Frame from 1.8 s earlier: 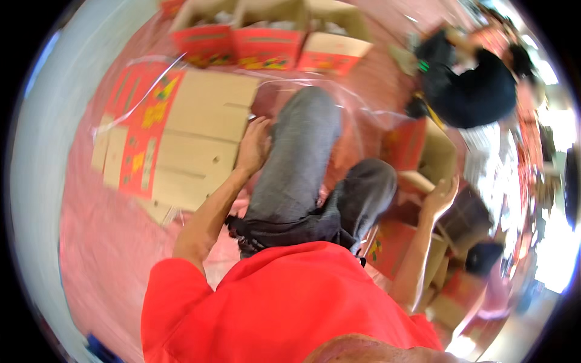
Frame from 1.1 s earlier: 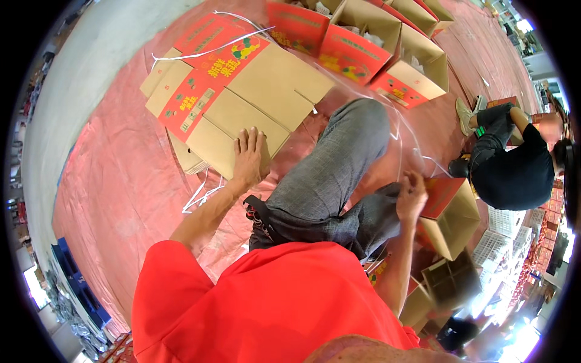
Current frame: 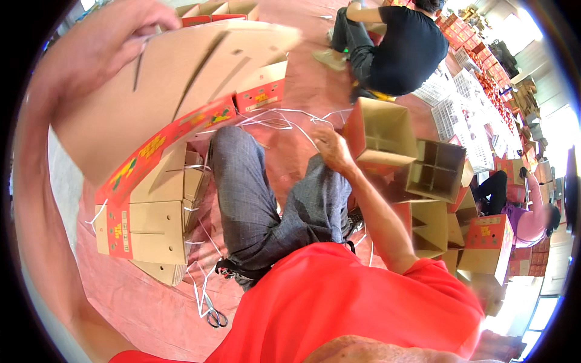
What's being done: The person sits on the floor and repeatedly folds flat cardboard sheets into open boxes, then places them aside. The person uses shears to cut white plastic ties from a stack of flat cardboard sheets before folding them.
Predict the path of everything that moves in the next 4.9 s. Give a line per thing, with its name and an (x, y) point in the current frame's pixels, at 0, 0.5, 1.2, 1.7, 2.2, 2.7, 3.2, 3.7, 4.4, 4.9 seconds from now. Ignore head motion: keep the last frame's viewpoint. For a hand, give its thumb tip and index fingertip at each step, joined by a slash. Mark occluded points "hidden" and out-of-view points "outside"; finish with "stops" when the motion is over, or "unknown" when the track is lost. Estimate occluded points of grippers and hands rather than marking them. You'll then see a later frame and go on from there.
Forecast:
red and brown cardboard produce box: (168, 100) (308, 90) (301, 112) (314, 115) (310, 121) (303, 96) (298, 88) (297, 98) (299, 108) (304, 102)
left hand: (139, 48)/(166, 26) (267, 49)/(299, 40) (292, 102)/(302, 104) (301, 103)/(299, 112) (280, 117)/(288, 111) (251, 50)/(256, 26) (298, 59)/(296, 62) (301, 94)/(297, 92) (278, 107)/(280, 93) (293, 109)/(303, 92)
right hand: (317, 139)/(316, 132) (414, 69)/(419, 77) (394, 74)/(398, 80) (404, 87)/(399, 82) (372, 84)/(370, 75) (359, 77)/(352, 53) (334, 60)/(328, 51) (308, 93)/(302, 77) (298, 103)/(295, 94) (330, 96)/(338, 82)

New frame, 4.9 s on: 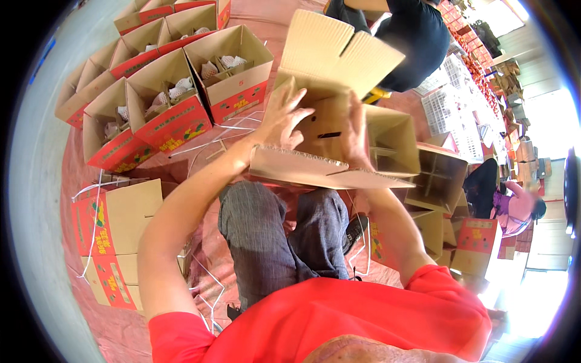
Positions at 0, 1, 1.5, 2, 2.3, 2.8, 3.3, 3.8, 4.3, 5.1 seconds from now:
red and brown cardboard produce box: (313, 127) (321, 132) (312, 138) (304, 142) (302, 144) (303, 144) (300, 141) stops
left hand: (297, 131)/(310, 109) (304, 112)/(301, 104) (275, 115)/(269, 98) (258, 160)/(274, 145) (261, 166)/(272, 151) (265, 167)/(274, 149) (276, 148)/(272, 139) (275, 139)/(246, 120) (271, 45)/(280, 55) (284, 101)/(256, 61)
right hand: (342, 114)/(350, 95) (322, 134)/(320, 115) (354, 152)/(349, 137) (346, 174)/(338, 157) (343, 174)/(335, 156) (336, 159)/(330, 148) (341, 149)/(337, 149) (326, 145)/(329, 141) (329, 144)/(328, 142) (323, 145)/(326, 144)

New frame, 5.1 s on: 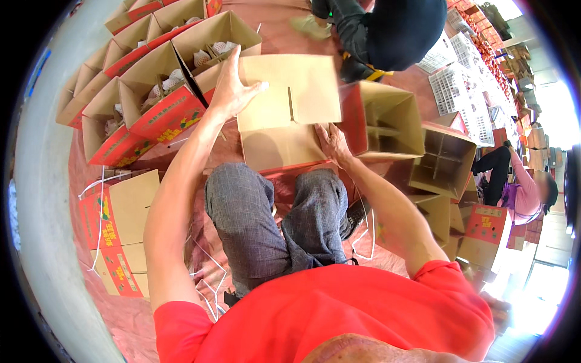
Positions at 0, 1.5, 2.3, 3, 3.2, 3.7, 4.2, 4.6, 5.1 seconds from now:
red and brown cardboard produce box: (287, 121) (283, 125) (283, 126) (291, 123) (293, 122) (299, 85) (311, 123) (300, 123) (314, 128)
left hand: (267, 84)/(236, 47) (268, 101)/(267, 82) (279, 149)/(276, 111) (263, 104)/(236, 82) (263, 113)/(240, 100) (256, 118)/(250, 83) (236, 164)/(231, 153) (248, 143)/(244, 132) (281, 157)/(268, 125)
right hand: (317, 125)/(321, 124) (315, 90)/(316, 78) (289, 78)/(296, 57) (304, 81)/(324, 74) (311, 82)/(329, 84) (361, 100)/(362, 96) (336, 178)/(333, 162) (357, 121)/(358, 123) (288, 119)/(304, 117)

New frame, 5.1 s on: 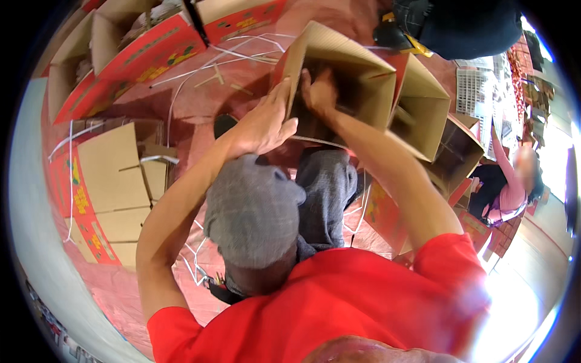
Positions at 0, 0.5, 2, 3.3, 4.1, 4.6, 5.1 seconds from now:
red and brown cardboard produce box: (338, 89) (332, 87) (478, 197) stops
red and brown cardboard produce box: (104, 204) (104, 204) (104, 204) (103, 204) (76, 186) (71, 107) (160, 214)
left hand: (297, 123)/(285, 77) (284, 114)/(282, 87) (195, 155)/(182, 140) (164, 237)/(140, 223) (72, 243)/(76, 217) unknown
right hand: (304, 68)/(323, 69) (334, 128)/(334, 117) (464, 188)/(476, 191) (340, 190)/(350, 177) (304, 243)/(315, 230) (292, 252)/(316, 239) (288, 251)/(313, 239)

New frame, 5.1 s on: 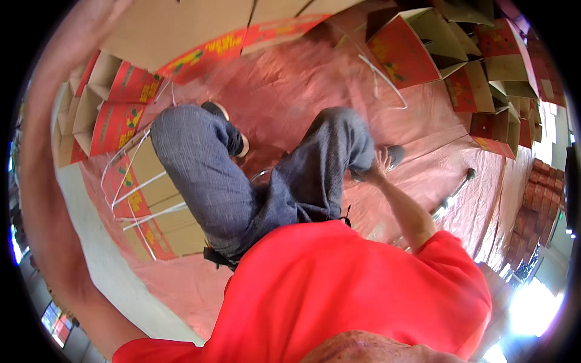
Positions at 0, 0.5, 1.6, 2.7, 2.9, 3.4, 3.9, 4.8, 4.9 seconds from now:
red and brown cardboard produce box: (118, 90) (231, 65) (302, 157) (228, 112) (223, 97) (208, 102) (252, 102) (257, 91) (257, 92)
right hand: (351, 173)/(367, 145) (352, 161)/(370, 140) (447, 26)/(412, 21) (407, 42)/(381, 8) (354, 16)/outside (296, 39)/(284, 31) (280, 75)/(269, 62) (348, 49)/(348, 32) (329, 54)/(328, 35)

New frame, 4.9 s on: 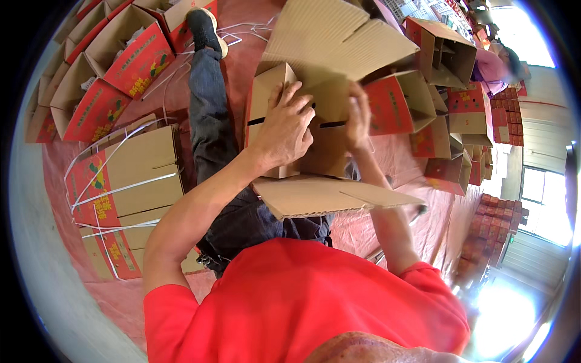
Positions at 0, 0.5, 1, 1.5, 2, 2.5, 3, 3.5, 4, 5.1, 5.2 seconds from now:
red and brown cardboard produce box: (304, 127) (293, 134) (298, 132) (297, 138) (294, 144) (295, 134) (296, 134) (287, 128) (290, 129) (298, 125) (294, 123)
left hand: (305, 125)/(310, 109) (296, 128)/(302, 105) (276, 144)/(274, 151) (242, 158)/(259, 129) (249, 175)/(260, 156) (255, 155)/(265, 134) (278, 146)/(270, 142) (268, 118)/(243, 96) (267, 23)/(282, 22) (287, 84)/(268, 35) (281, 82)/(270, 34)
right hand: (343, 103)/(344, 86) (306, 132)/(297, 118) (343, 130)/(372, 106) (341, 165)/(337, 150) (338, 182)/(332, 168) (332, 161)/(330, 146) (353, 168)/(343, 151) (323, 131)/(327, 128) (321, 135)/(324, 130) (320, 138)/(320, 131) (317, 134)/(319, 128)

